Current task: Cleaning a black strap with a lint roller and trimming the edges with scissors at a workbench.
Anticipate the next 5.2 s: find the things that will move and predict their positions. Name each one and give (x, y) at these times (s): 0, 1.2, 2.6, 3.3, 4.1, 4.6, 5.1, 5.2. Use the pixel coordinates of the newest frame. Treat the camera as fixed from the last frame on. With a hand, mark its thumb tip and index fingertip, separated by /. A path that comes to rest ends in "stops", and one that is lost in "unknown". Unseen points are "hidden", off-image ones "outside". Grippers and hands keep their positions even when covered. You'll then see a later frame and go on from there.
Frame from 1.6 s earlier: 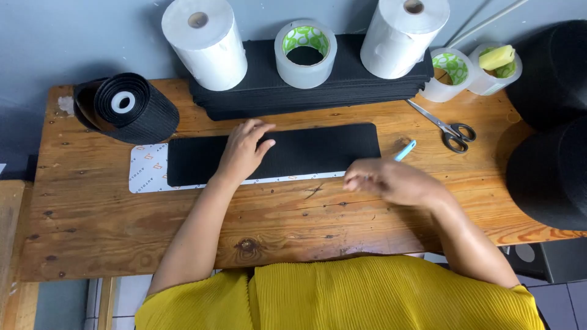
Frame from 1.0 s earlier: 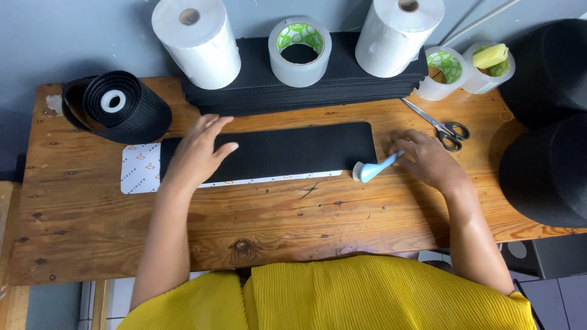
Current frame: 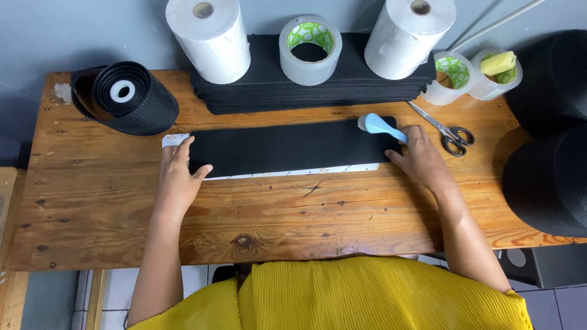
black strap with white-backed strip: (286, 148) (285, 146) (296, 144) (273, 145) stops
light blue brush: (381, 126) (379, 115) (387, 117) (361, 115) (348, 122) (339, 144) (367, 120) (360, 144)
left hand: (209, 167)/(191, 138) (195, 166)/(173, 135) (306, 166)/(302, 124) (302, 166)/(314, 136) (314, 164)/(308, 125) (307, 163)/(305, 128) (312, 163)/(310, 131) (311, 161)/(310, 130)
right hand: (386, 156)/(401, 140) (378, 144)/(395, 136) (397, 129)/(401, 121) (375, 113)/(374, 106) (355, 129)/(359, 119) (343, 152)/(345, 146) (373, 127)/(374, 115) (371, 147)/(365, 148)

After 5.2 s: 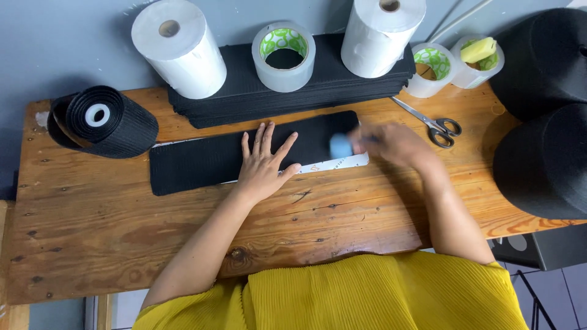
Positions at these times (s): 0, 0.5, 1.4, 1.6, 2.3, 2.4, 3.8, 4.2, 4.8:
light blue brush: (346, 145) (341, 118) (334, 121) (335, 137) (324, 149) (323, 133) (354, 186) (350, 135) (375, 163)
right hand: (358, 147)/(352, 148) (349, 124)/(348, 111) (341, 124)/(339, 116) (340, 138)/(337, 130) (331, 147)/(328, 141) (330, 133)/(326, 125) (362, 180)/(354, 176) (358, 147)/(354, 134) (384, 159)/(376, 154)

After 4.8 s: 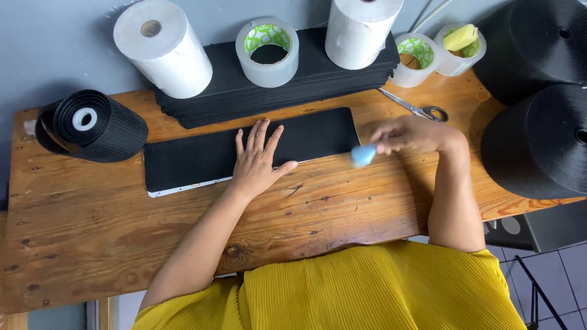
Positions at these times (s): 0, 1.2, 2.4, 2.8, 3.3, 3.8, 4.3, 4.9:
light blue brush: (366, 154) (354, 105) (331, 147) (345, 110) (346, 157) (341, 128) (349, 111) (362, 108)
left hand: (296, 163)/(280, 128) (294, 164)/(294, 135) stops
right hand: (374, 150)/(366, 145) (359, 111)/(363, 102) (339, 146)/(336, 143) (351, 115)/(352, 104) (355, 154)/(346, 148) (345, 133)/(345, 124) (355, 114)/(356, 104) (368, 112)/(369, 103)

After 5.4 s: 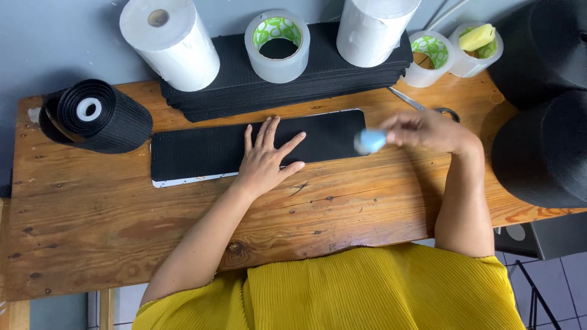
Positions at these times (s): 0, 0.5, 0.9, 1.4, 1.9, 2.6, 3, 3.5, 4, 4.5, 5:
light blue brush: (374, 140) (361, 114) (359, 114) (361, 110) (362, 106) (326, 126) (320, 163) (328, 174) (339, 146) (349, 109) (346, 100)
left hand: (303, 163)/(304, 133) (303, 164)/(304, 133) (303, 164)/(303, 132) (305, 162)/(305, 132) (304, 163)/(304, 133) (304, 164)/(300, 127) (306, 169)/(294, 119) (308, 167)/(294, 121) (304, 166)/(296, 129) (306, 168)/(297, 128) (277, 147)/(269, 124)
right hand: (386, 139)/(376, 130) (361, 158)/(370, 119) (360, 156)/(366, 118) (358, 150)/(369, 118) (370, 109)/(371, 105) (335, 130)/(330, 121) (329, 160)/(321, 156) (336, 170)/(327, 167) (347, 147)/(342, 139) (350, 117)/(350, 100) (350, 108)/(351, 91)

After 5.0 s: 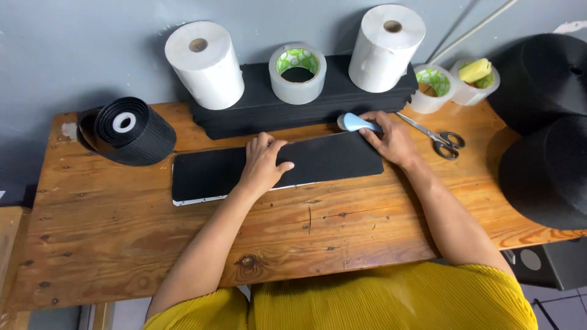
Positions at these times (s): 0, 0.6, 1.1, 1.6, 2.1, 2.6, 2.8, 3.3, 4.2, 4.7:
black strap with white-backed strip: (277, 168) (279, 181) (253, 153) (83, 161) (71, 171) (63, 186) (59, 193) (79, 183) (121, 184) (181, 210)
light blue brush: (357, 123) (363, 115) (357, 129) (325, 147) (270, 142) (234, 184) (211, 143) (267, 226) (340, 129) (335, 151)
left hand: (291, 165)/(284, 144) (294, 179)/(288, 153) (215, 146)/(223, 130) (138, 145)/(150, 145) (123, 141)/(129, 143) (101, 146)/(107, 150) (99, 148)/(106, 151) (104, 141)/(110, 145) (128, 144)/(165, 135) (208, 140)/(219, 136)
right hand: (361, 130)/(361, 115) (370, 122)/(368, 108) (365, 131)/(361, 117) (337, 154)/(334, 149) (282, 146)/(272, 137) (244, 181)/(237, 178) (227, 155)/(214, 142) (284, 210)/(265, 216) (350, 137)/(346, 126) (395, 128)/(397, 115)

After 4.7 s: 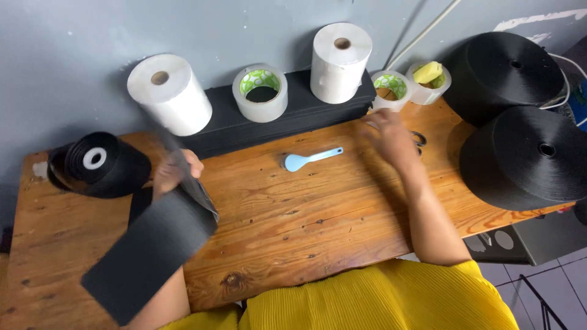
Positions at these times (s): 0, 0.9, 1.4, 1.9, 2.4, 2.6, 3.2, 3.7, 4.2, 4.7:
black strap with white-backed strip: (160, 234) (229, 218) (209, 211) (208, 210) (211, 210) (209, 211) (187, 198) (169, 185) (161, 179) (164, 177)
light blue brush: (307, 159) (307, 159) (302, 161) (321, 134) (323, 149) (328, 134) (313, 191) (278, 233) (392, 124) (376, 166)
black-handled scissors: (415, 140) (395, 84) (405, 98) stops
left hand: (181, 163)/(191, 158) (248, 205)/(253, 181) (223, 186)/(230, 185) (235, 183)/(234, 190) (238, 182)/(236, 190) (237, 186)/(236, 191) (157, 177)/(163, 166) (138, 171)/(150, 174) (142, 166)/(156, 171) (143, 165)/(148, 176)
right hand: (362, 131)/(363, 119) (400, 95)/(402, 90) (317, 170)/(318, 148) (333, 144)/(333, 137) (332, 151)/(336, 148) (335, 136)/(334, 127) (326, 181)/(320, 181) (293, 222)/(283, 220) (403, 137)/(402, 125) (406, 156)/(394, 161)

